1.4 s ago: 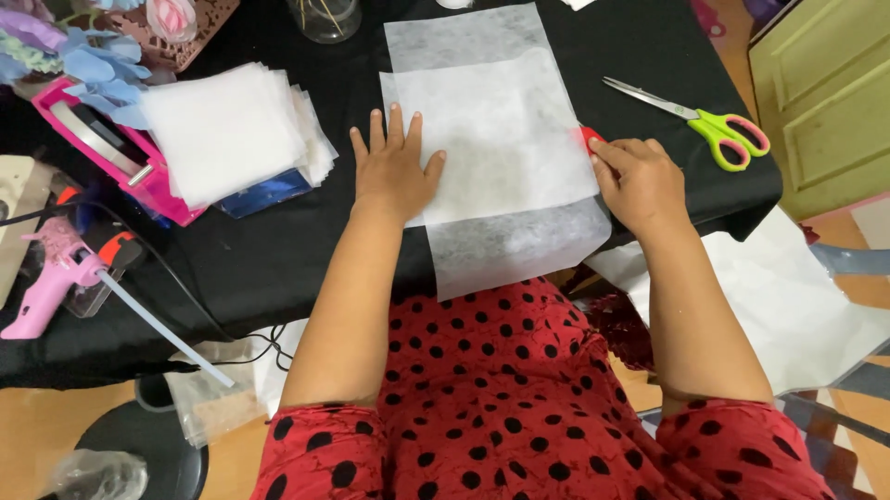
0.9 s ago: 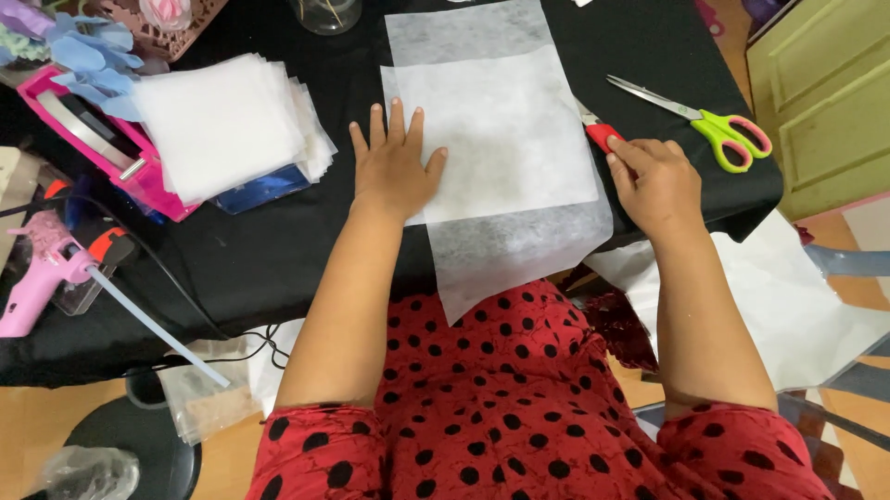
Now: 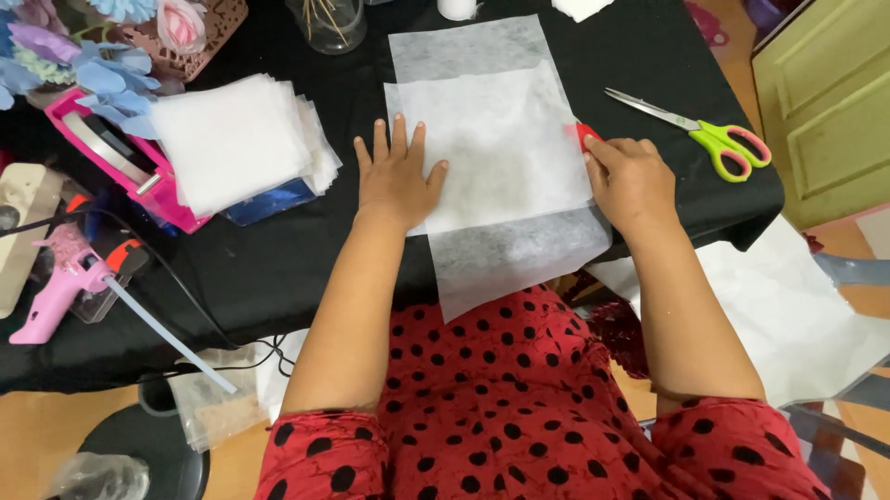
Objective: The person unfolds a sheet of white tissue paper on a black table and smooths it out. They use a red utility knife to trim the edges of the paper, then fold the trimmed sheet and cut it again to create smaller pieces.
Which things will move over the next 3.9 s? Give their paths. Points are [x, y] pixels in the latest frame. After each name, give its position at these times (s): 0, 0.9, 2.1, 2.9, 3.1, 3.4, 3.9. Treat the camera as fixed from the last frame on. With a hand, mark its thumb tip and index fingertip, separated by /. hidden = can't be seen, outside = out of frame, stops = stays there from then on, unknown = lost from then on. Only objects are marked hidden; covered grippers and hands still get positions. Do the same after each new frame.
red utility knife: [585, 135] [589, 130] [582, 113] [598, 102] [589, 101] [593, 95] [637, 57]
right hand: [591, 159]/[590, 146] [594, 153]/[594, 140] [589, 133]/[587, 121] [607, 125]/[608, 112] [600, 123]/[599, 112] [609, 115]/[606, 101] [648, 75]/[646, 64]

